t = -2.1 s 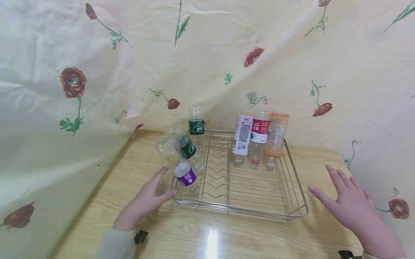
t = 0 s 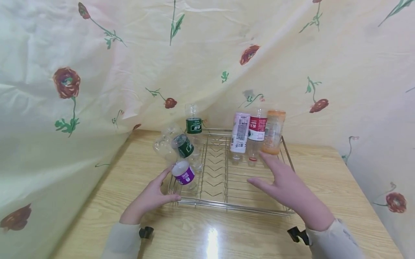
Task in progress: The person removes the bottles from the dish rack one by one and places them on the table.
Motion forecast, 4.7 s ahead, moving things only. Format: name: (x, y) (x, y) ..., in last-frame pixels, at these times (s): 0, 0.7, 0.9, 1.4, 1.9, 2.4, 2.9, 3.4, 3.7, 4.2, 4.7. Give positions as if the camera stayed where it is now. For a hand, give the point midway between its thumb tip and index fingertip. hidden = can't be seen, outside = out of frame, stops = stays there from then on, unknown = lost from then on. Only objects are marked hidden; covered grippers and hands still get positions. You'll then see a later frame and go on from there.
right hand: (260, 165) (232, 170) (225, 171) (207, 174) (198, 173) (191, 171) (187, 174) stops

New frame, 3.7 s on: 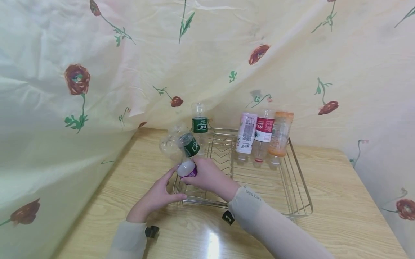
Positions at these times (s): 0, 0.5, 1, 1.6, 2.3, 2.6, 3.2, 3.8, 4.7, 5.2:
clear plastic bottle with purple label: (185, 166) (186, 164) (187, 163) (191, 158) (200, 147) (206, 146) (215, 146) (226, 146) (241, 146) (246, 150)
right hand: (191, 174) (192, 173) (193, 172) (198, 166) (206, 156) (211, 155) (221, 155) (232, 154) (248, 155) (255, 158)

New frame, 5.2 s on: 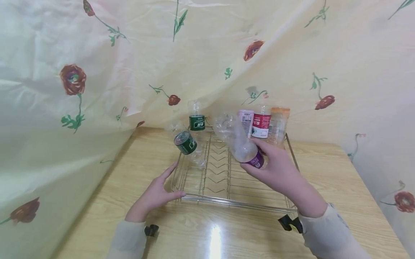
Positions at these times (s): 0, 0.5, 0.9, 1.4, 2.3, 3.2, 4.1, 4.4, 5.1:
clear plastic bottle with purple label: (242, 146) (246, 151) (250, 155) (252, 161) (251, 166) (253, 171) (253, 176) (252, 179) (250, 183)
right hand: (250, 154) (253, 158) (258, 162) (260, 167) (259, 171) (261, 174) (261, 178) (262, 183) (260, 186)

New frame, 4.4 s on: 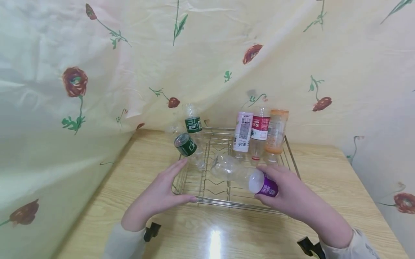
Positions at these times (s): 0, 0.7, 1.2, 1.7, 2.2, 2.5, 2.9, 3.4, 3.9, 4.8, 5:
clear plastic bottle with purple label: (252, 179) (250, 183) (247, 188) (244, 190) (240, 190) (239, 189) (239, 190) (237, 191) (236, 192) (233, 191) (232, 190)
left hand: (199, 177) (204, 178) (208, 179) (213, 181) (221, 184) (227, 183) (230, 186) (235, 190) (234, 190) (230, 190) (228, 190)
right hand: (262, 182) (260, 186) (256, 191) (253, 193) (250, 192) (249, 191) (249, 191) (248, 192) (247, 191) (243, 192) (243, 190)

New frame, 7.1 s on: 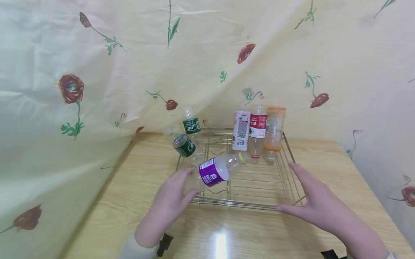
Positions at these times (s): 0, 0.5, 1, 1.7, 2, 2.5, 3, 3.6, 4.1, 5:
clear plastic bottle with purple label: (206, 175) (201, 171) (197, 169) (178, 162) (168, 160) (153, 158) (148, 158) stops
left hand: (203, 180) (200, 178) (198, 177) (183, 171) (175, 169) (164, 165) (159, 163) stops
right hand: (291, 183) (298, 185) (299, 186) (301, 189) stops

